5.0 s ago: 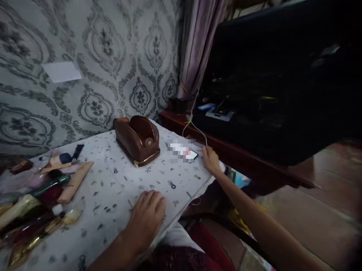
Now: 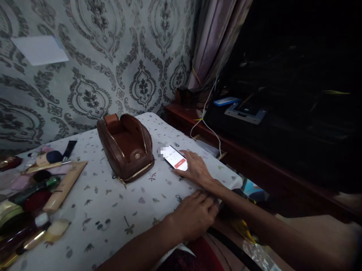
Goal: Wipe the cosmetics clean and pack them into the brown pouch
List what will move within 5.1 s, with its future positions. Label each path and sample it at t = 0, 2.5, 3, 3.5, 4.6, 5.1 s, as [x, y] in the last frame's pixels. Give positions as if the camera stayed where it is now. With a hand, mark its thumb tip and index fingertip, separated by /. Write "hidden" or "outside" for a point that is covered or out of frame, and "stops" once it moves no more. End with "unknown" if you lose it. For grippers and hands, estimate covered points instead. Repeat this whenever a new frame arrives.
smartphone with lit screen: [175, 158] [182, 167] [180, 162] [178, 158] [180, 152] [180, 152]
right hand: [176, 167]/[179, 152] [157, 111]/[159, 112] [181, 174]/[184, 154] [179, 176]/[185, 155] [58, 193]/[56, 184] [51, 186]/[49, 181]

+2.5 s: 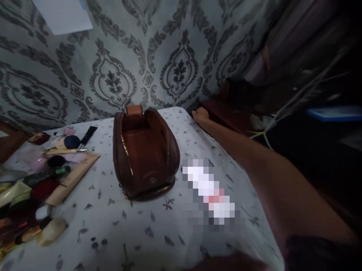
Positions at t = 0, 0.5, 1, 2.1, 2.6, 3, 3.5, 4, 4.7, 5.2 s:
red cosmetic jar with rose-gold lid: [39, 139] [39, 139] [39, 139] [39, 139] [36, 137] [33, 135] [29, 133] [76, 183] [94, 187] [94, 188]
smartphone with lit screen: [208, 191] [208, 183] [205, 178] [208, 173] stops
right hand: [191, 108]/[193, 109] [211, 218]/[223, 187] [208, 220]/[225, 191] [59, 194]/[60, 181] [57, 181]/[58, 173] [66, 174]/[65, 167] [64, 175]/[66, 164] [53, 202]/[70, 172] [77, 200]/[89, 180] [78, 199]/[90, 180]

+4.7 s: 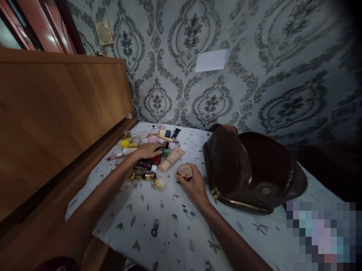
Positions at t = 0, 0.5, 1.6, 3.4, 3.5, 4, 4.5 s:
white wipe: hidden hidden hidden [124, 142] [125, 142] [138, 162] [138, 166]
beige cosmetic tube: [172, 158] [172, 158] [180, 157] hidden hidden hidden hidden
left hand: [162, 151]/[162, 147] [157, 145]/[153, 148] [174, 167]/[179, 154] [136, 137]/[134, 132] [135, 136]/[134, 132] [164, 187]/[165, 174] [166, 175]/[166, 165]

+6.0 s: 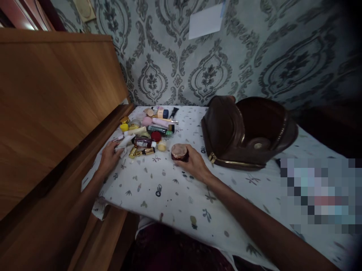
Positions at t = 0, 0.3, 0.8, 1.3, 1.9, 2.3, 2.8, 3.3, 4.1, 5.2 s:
red cosmetic jar with rose-gold lid: [180, 153] [183, 160] [185, 160] [186, 161] [194, 167] [192, 164] [191, 163] [187, 162] [184, 164] [192, 160]
white wipe: [121, 145] [129, 147] [199, 159] [179, 153] [194, 160] [187, 157] [187, 161] [183, 156] stops
left hand: [123, 147]/[122, 145] [129, 144]/[128, 149] [201, 157]/[195, 156] [184, 148]/[175, 151] [195, 165]/[195, 157] [196, 167]/[184, 151] [194, 166]/[182, 157] [188, 151]/[180, 152] [183, 146]/[175, 154] [187, 152]/[177, 154]
right hand: [176, 160]/[178, 148] [179, 168]/[181, 155] [184, 169]/[183, 162] [181, 170]/[182, 155] [185, 168]/[184, 159] [186, 170]/[183, 154] [184, 169]/[185, 153] [182, 169]/[185, 155] [186, 161]/[184, 155] [186, 164]/[191, 149]

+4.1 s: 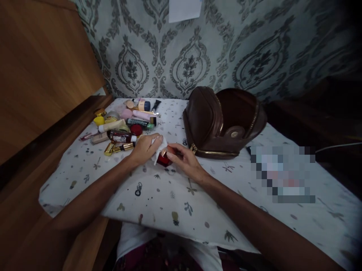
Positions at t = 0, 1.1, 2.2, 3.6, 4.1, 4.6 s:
red cosmetic jar with rose-gold lid: [165, 157] [173, 151] [172, 156] [166, 158] [177, 151] [165, 158]
white wipe: [159, 148] [161, 147] [161, 150] [151, 157] [162, 153] [159, 144]
left hand: [162, 137]/[155, 147] [167, 143]/[157, 146] [170, 153]/[171, 148] [167, 139]/[161, 147] [169, 141]/[167, 139] [166, 141]/[163, 140]
right hand: [166, 153]/[165, 147] [167, 156]/[172, 141] [166, 165]/[169, 136] [167, 167]/[164, 147] [167, 158]/[175, 135] [161, 168]/[168, 154]

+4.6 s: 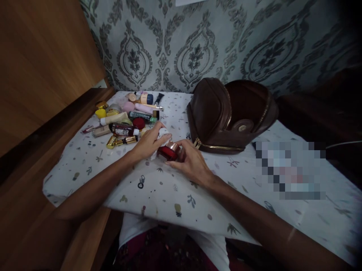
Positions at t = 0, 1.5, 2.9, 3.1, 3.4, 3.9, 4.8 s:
red cosmetic jar with rose-gold lid: [169, 151] [179, 156] [177, 155] [177, 156] [176, 157] [178, 150] [176, 152]
white wipe: [162, 138] [163, 151] [168, 150] [165, 149] [171, 150] stops
left hand: [170, 135]/[166, 134] [157, 150]/[167, 156] [167, 151]/[173, 153] [163, 148]/[170, 149] [168, 149]/[175, 152] [169, 152]/[174, 156] [169, 149]/[176, 150]
right hand: [165, 161]/[172, 147] [174, 167]/[173, 143] [177, 160]/[175, 140] unknown

